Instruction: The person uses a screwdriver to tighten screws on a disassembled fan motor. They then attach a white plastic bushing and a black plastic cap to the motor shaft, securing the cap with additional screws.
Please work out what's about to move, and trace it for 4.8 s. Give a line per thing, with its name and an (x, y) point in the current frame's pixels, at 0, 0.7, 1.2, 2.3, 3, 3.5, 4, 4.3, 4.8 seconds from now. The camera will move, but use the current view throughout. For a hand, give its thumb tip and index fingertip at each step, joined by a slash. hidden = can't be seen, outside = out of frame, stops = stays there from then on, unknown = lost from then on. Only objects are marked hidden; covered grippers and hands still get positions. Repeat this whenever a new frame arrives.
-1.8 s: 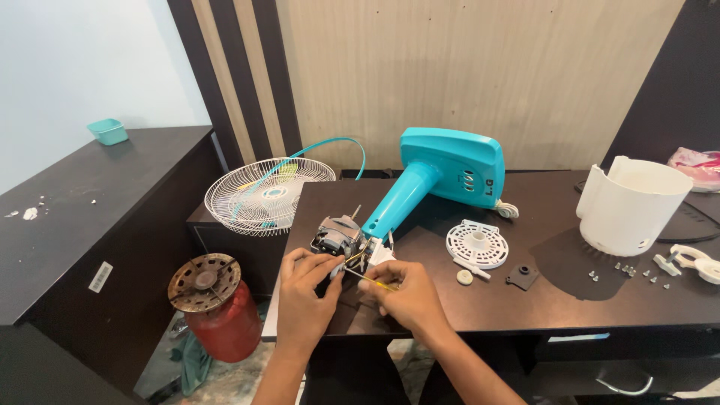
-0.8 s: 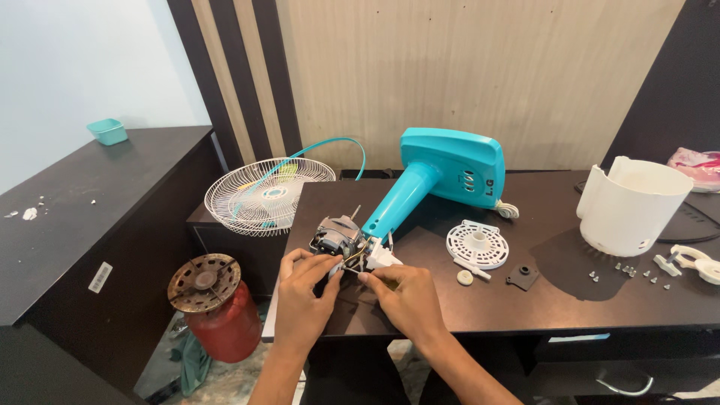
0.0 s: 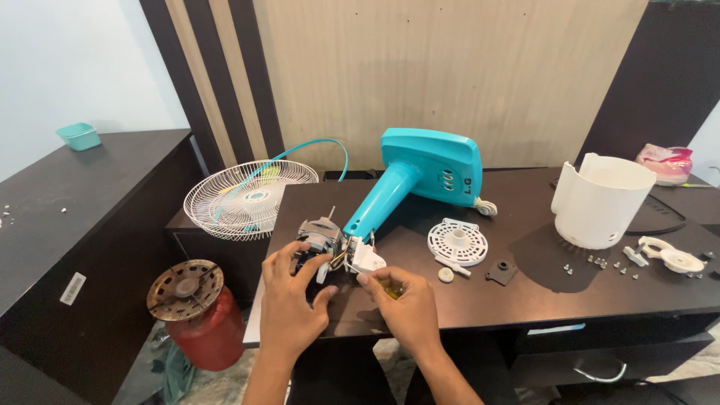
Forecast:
yellow-handled screwdriver: (380, 283) (397, 278) (403, 257) (393, 257) stops
left hand: (332, 293)/(328, 260) (328, 281)/(325, 257) (317, 273)/(323, 256) (321, 275)/(320, 252) (322, 282)/(319, 255) (315, 273)/(321, 252) (327, 282)/(322, 255) (326, 280)/(321, 257) (325, 273)/(325, 257)
right hand: (362, 278)/(361, 283) (376, 269)/(376, 272) (398, 254)/(388, 271) (396, 256)/(380, 267) (392, 257)/(378, 266) stops

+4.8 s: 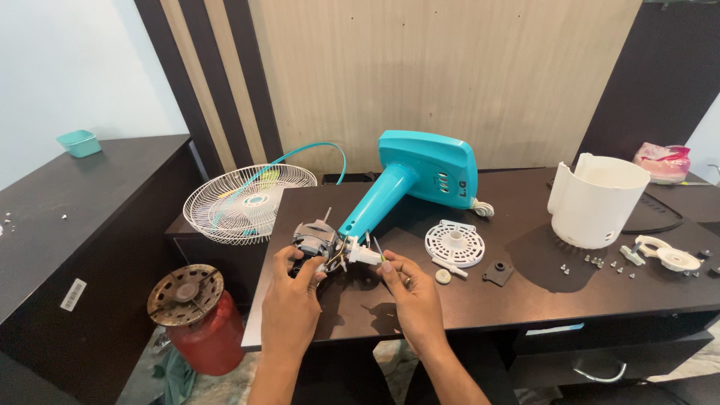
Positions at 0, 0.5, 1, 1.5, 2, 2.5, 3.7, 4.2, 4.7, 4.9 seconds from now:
yellow-handled screwdriver: (385, 263) (385, 263) (386, 263) (387, 263) (388, 262) (387, 262) (361, 289) (361, 290) (362, 286) (355, 282)
left hand: (322, 276)/(322, 260) (324, 282)/(318, 260) (325, 286)/(322, 261) (318, 283)/(317, 261) (327, 275)/(320, 259) (335, 288)/(316, 259) (323, 278)/(320, 258) stops
right hand: (386, 264)/(374, 273) (387, 265)/(375, 273) (388, 264)/(377, 274) (388, 264)/(377, 274) (389, 263)/(378, 274) (389, 263)/(378, 272) (350, 291)/(351, 281) (351, 291)/(350, 286) (351, 290)/(354, 275) (355, 287)/(354, 275)

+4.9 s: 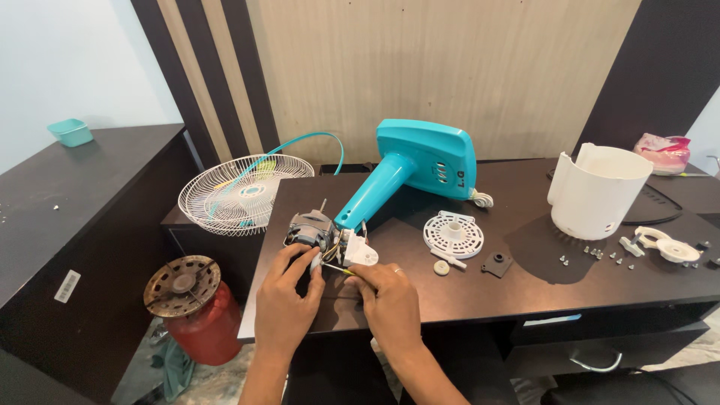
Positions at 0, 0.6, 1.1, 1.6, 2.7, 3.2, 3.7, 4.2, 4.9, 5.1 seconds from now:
yellow-handled screwdriver: (352, 273) (350, 270) (348, 270) (343, 270) (392, 243) (394, 237) (391, 230) (395, 244) (390, 249) (388, 246)
metal fan motor with white bracket: (312, 233) (311, 233) (311, 232) (314, 234) (314, 229) (311, 244) (307, 252) (312, 248) (306, 246) (294, 251)
left hand: (318, 270)/(315, 248) (319, 269)/(314, 248) (319, 268)/(315, 247) (319, 267)/(317, 251) (325, 260)/(291, 227) (342, 276)/(310, 243) (337, 286)/(310, 252) (331, 279)/(310, 248) (318, 280)/(305, 248) (315, 287)/(295, 252)
right hand: (352, 279)/(350, 266) (354, 277)/(349, 263) (350, 272)/(348, 269) (344, 268)/(347, 269) (383, 235)/(384, 252) (395, 232)/(392, 256) (393, 229)/(391, 252) (398, 241)/(389, 263) (392, 249)/(383, 270) (390, 245)/(382, 266)

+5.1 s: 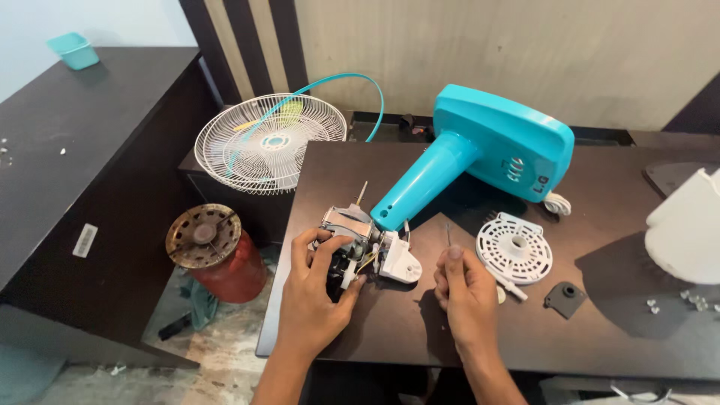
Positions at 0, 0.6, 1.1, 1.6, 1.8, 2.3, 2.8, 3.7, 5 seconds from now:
yellow-handled screwdriver: (451, 249) (432, 255) (427, 259) (429, 265) (433, 267) (579, 241) (572, 148) (489, 124) (447, 302)
metal fan motor with white bracket: (345, 236) (351, 234) (351, 231) (354, 235) (354, 235) (354, 235) (359, 235) (379, 278) (405, 278)
turquoise fan base: (479, 150) (479, 150) (479, 150) (479, 150) (479, 150) (479, 150) (488, 156) (376, 144) (352, 140)
left hand: (361, 281)/(346, 239) (361, 276)/(350, 232) (365, 281)/(346, 225) (319, 243)/(327, 225) (310, 229)/(312, 219) (346, 252)/(318, 200) (375, 278)/(340, 214) (313, 190)/(297, 173) (359, 186)/(332, 178)
right hand: (455, 249)/(439, 269) (424, 249)/(419, 264) (419, 257)/(416, 267) (419, 263)/(418, 270) (421, 261)/(420, 268) (549, 216)/(566, 212) (534, 151)/(536, 150) (456, 131)/(470, 108) (400, 320)/(443, 267)

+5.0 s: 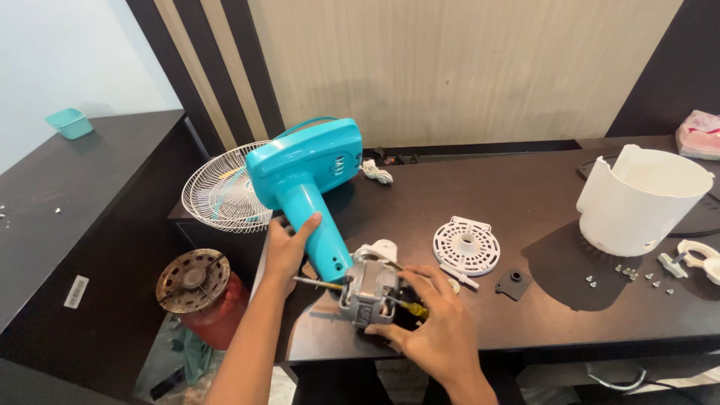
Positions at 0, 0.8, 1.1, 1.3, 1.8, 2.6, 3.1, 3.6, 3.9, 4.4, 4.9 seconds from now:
yellow-handled screwdriver: (409, 306) (411, 310) (418, 315) (446, 312) (462, 308) (457, 276) (448, 265) (457, 292) (481, 281) (516, 279) (499, 272)
metal fan motor with white bracket: (370, 292) (384, 277) (379, 276) (377, 274) (377, 274) (401, 274) (399, 281) (404, 288) stops
left hand: (317, 218)/(294, 215) (334, 223)/(301, 209) (329, 219)/(297, 207) (324, 220)/(298, 207) (313, 216)/(303, 212) (316, 206)/(323, 206) (299, 204)/(306, 205) (296, 208)/(270, 209) (296, 208)/(275, 209) (284, 205)/(265, 209) (287, 213)/(279, 220)
right hand: (369, 333)/(400, 274) (371, 311)/(414, 269) (382, 317)/(414, 258) (402, 313)/(422, 256) (420, 304)/(427, 277) (445, 276)/(437, 241) (435, 266)/(421, 239) (436, 295)/(446, 261) (457, 281)/(468, 256) (491, 264)/(499, 253) (466, 278)/(481, 256)

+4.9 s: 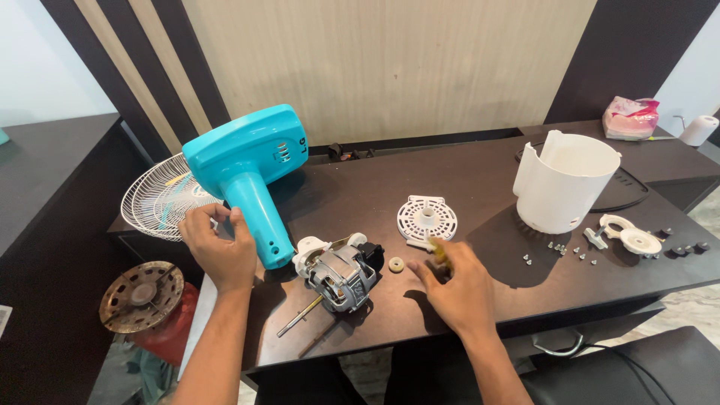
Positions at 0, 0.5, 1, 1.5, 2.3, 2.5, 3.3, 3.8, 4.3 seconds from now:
yellow-handled screwdriver: (440, 254) (421, 269) (425, 264) stops
small round white plastic gear: (396, 264) (396, 264) (412, 257) (422, 253) (403, 214) (401, 217) (410, 228) (410, 231) (417, 246)
white plastic shaft pin: (420, 244) (420, 244) (420, 244) (443, 245) (433, 241) (448, 231) (440, 225) (430, 230) (431, 238)
left hand: (237, 211)/(227, 219) (241, 214)/(235, 217) (398, 271)/(400, 257) (412, 265)/(415, 248) (406, 231)/(397, 209) (403, 233)/(394, 213) (410, 243)/(403, 221) (408, 242)/(408, 226) (409, 258)/(412, 241)
right hand: (418, 263)/(431, 241) (417, 273)/(421, 255) (445, 258)/(450, 252) (435, 257)/(441, 255) (433, 257)/(439, 255) (441, 250)/(448, 251) (440, 249)/(446, 242) (437, 257)/(443, 247) (430, 261)/(441, 247)

